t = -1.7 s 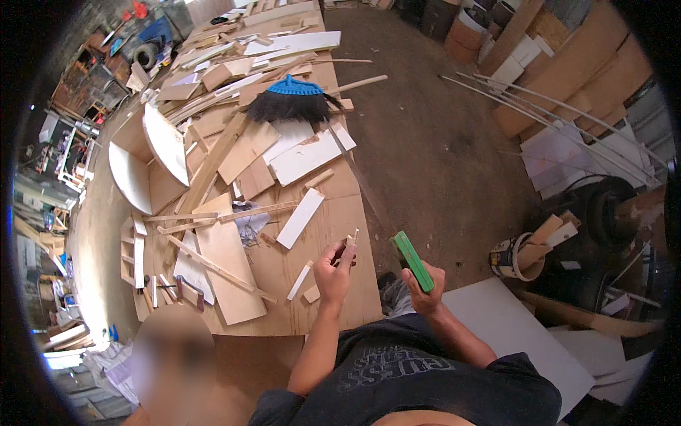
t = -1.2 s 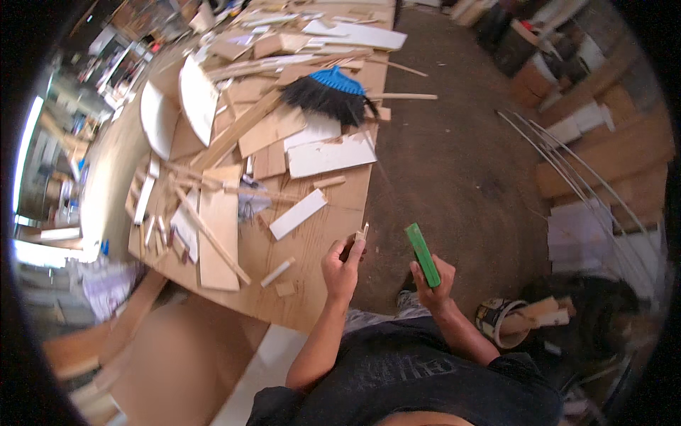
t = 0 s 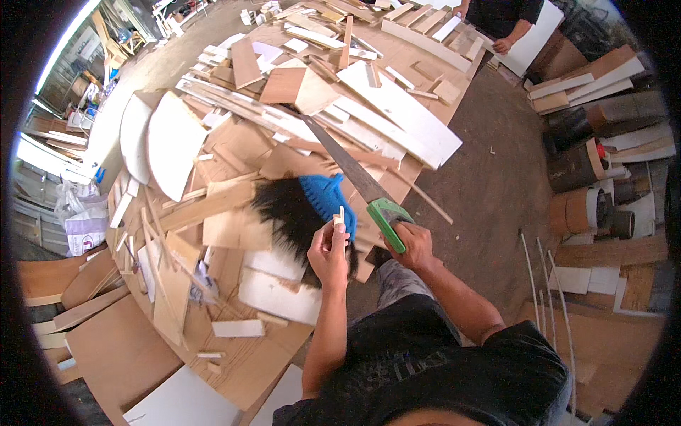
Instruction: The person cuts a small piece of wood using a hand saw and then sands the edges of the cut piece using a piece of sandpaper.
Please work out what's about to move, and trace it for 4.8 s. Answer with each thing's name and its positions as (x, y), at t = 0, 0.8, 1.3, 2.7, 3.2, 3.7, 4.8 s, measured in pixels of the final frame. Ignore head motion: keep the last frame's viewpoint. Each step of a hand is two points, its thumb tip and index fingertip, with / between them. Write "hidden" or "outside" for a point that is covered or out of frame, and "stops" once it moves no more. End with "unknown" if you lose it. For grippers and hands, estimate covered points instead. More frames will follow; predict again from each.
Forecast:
hand saw with green handle: (363, 184) (397, 120) stops
small notched wood piece: (339, 222) (378, 154) (279, 261) (175, 320) (184, 320) (152, 297) (162, 316)
thin black pen-like tool: hidden hidden hidden (124, 257) (124, 257) (124, 257) (140, 281)
left hand: (340, 226)/(337, 220) (377, 154)/(375, 156) (278, 267)/(274, 263) (172, 319)/(177, 318) (184, 323)/(184, 321) (153, 299)/(153, 298) (161, 316)/(161, 314)
right hand: (385, 235)/(397, 236) (404, 168)/(407, 153) (309, 244)/(303, 229) (208, 306)/(205, 299) (196, 302)/(191, 290) (150, 281)/(146, 271) (158, 288)/(155, 282)

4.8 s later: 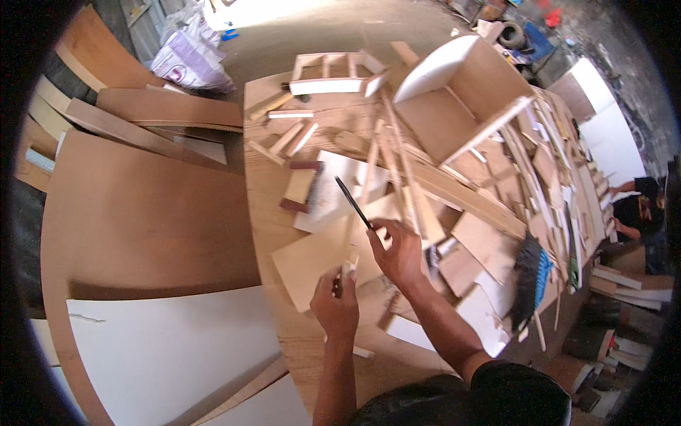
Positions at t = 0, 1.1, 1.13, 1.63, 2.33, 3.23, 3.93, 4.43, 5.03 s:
small notched wood piece: (348, 272) (567, 270) (566, 270) (564, 277) (500, 382) (328, 410) (317, 333) (272, 253) (271, 172)
thin black pen-like tool: (354, 203) (571, 257) (570, 255) (567, 240) hidden hidden hidden hidden hidden
left hand: (351, 273)/(342, 267) (570, 270)/(562, 268) (570, 270)/(562, 269) (567, 279)/(559, 275) (498, 388)/(493, 385) (331, 417)/(323, 411) (317, 340)/(315, 329) (266, 260)/(266, 251) (265, 173)/(268, 168)
right hand: (371, 234)/(373, 223) (568, 271)/(569, 267) (567, 270)/(568, 266) (562, 253)/(563, 249) (511, 380)/(513, 371) (339, 396)/(337, 391) (337, 328)/(339, 323) (348, 301)/(357, 296) (298, 195)/(328, 186)

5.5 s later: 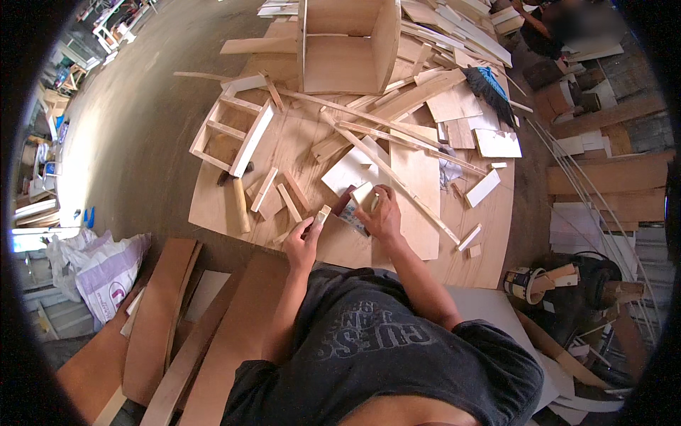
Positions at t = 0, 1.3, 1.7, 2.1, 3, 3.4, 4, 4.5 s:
small notched wood piece: (320, 217) (332, 200) (371, 218) (399, 226) (391, 218) (380, 222) (371, 215) (381, 209)
curled reddish-brown sandpaper: (352, 210) (357, 206) (395, 208) (438, 203) (439, 224) (419, 238) (400, 228) (412, 223)
pale rectangular wooden sanding block: (364, 196) (351, 168) stops
left hand: (318, 225)/(312, 219) (334, 209)/(327, 198) (383, 224)/(372, 212) (411, 227)/(403, 214) (400, 227)/(396, 205) (381, 233)/(387, 209) (370, 223)/(375, 205) (379, 217)/(382, 201)
right hand: (359, 208)/(375, 188) (366, 220)/(371, 199) (394, 234)/(395, 207) (413, 227)/(438, 202) (439, 210)/(432, 201) (402, 236)/(416, 218) (386, 225)/(394, 215) (393, 222)/(400, 211)

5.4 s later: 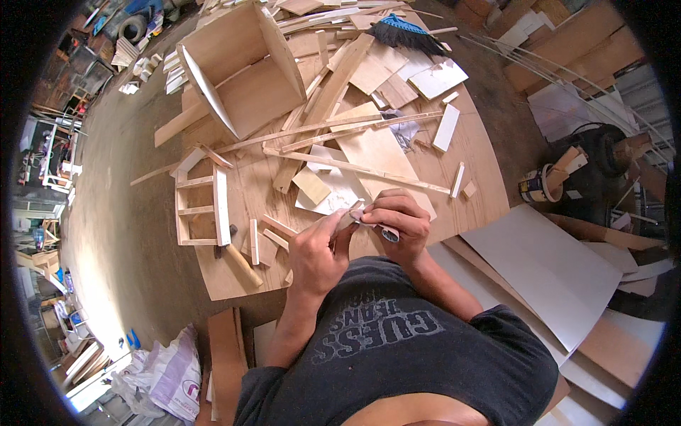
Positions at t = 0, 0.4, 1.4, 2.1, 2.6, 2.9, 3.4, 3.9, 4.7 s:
small notched wood piece: (349, 216) (350, 217) (349, 220) (334, 229) (330, 238) (336, 240) (341, 224) (335, 213) (330, 211)
curled reddish-brown sandpaper: (377, 226) (377, 227) (381, 229) (362, 241) (356, 256) (361, 257) (370, 235) (382, 210) (361, 208)
left hand: (352, 224)/(347, 210) (350, 226)/(345, 209) (353, 226)/(348, 212) (340, 233)/(333, 217) (333, 241)/(330, 224) (341, 245)/(339, 227) (345, 229)/(343, 210) (338, 220)/(331, 200) (335, 223)/(329, 198)
right hand: (362, 222)/(362, 214) (362, 224)/(363, 215) (368, 225)/(368, 216) (353, 231)/(352, 223) (347, 247)/(348, 240) (355, 248)/(354, 240) (360, 228)/(360, 220) (367, 208)/(368, 198) (350, 203)/(347, 190)

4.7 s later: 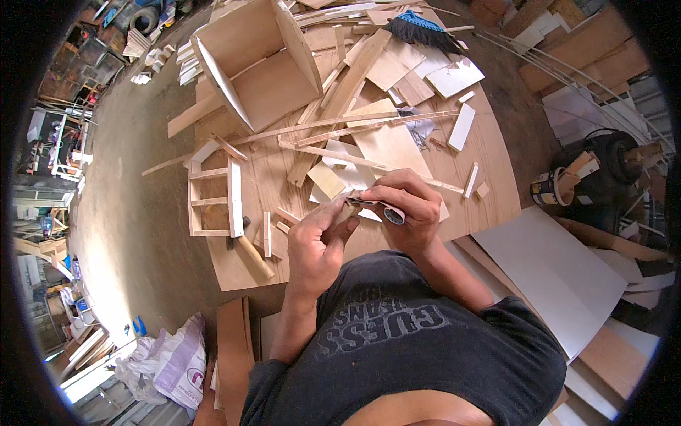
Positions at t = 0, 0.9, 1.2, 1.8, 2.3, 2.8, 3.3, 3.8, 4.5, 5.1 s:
small notched wood piece: (347, 210) (338, 212) (333, 214) (333, 223) (336, 236) (329, 250) (327, 249) (311, 253) (321, 248) (344, 238)
curled reddish-brown sandpaper: (379, 208) (374, 201) (373, 203) (373, 210) (374, 225) (364, 239) (365, 246) (355, 245) (357, 240) (381, 223)
left hand: (352, 221)/(346, 197) (343, 227)/(339, 204) (338, 227)/(336, 203) (336, 235)/(337, 210) (336, 249)/(339, 221) (326, 259)/(331, 235) (322, 262)/(328, 239) (309, 266)/(315, 243) (322, 260)/(322, 232) (353, 253)/(345, 224)
right hand: (367, 202)/(365, 189) (359, 204)/(357, 191) (357, 208)/(352, 194) (357, 218)/(353, 203) (356, 231)/(352, 217) (347, 238)/(343, 226) (344, 245)/(343, 234) (339, 247)/(339, 236) (339, 245)/(341, 221) (364, 230)/(365, 205)

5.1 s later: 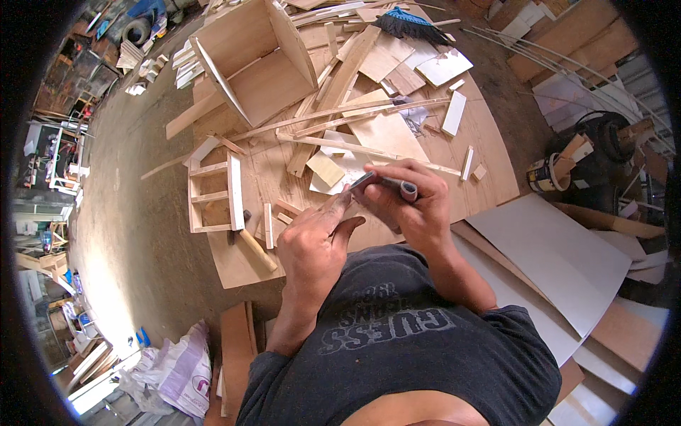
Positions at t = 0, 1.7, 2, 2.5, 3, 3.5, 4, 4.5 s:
small notched wood piece: (348, 206) (351, 190) (355, 190) (357, 191) (368, 182) (366, 180) (363, 180) (352, 186)
curled reddish-brown sandpaper: (384, 185) (397, 196) (400, 191) (393, 193) (401, 188) (399, 185) (395, 191) (379, 204)
left hand: (358, 221)/(349, 190) (359, 199)/(349, 170) (362, 201)/(351, 170) (365, 204)/(357, 173) (369, 195)/(364, 165) (371, 193)/(363, 165) (365, 194)/(360, 165) (357, 194)/(351, 164)
right hand: (368, 194)/(367, 169) (383, 197)/(379, 185) (387, 192)/(382, 180) (381, 194)/(379, 182) (386, 190)/(389, 179) (384, 188)/(384, 177) (379, 194)/(380, 183) (369, 210)/(368, 201)

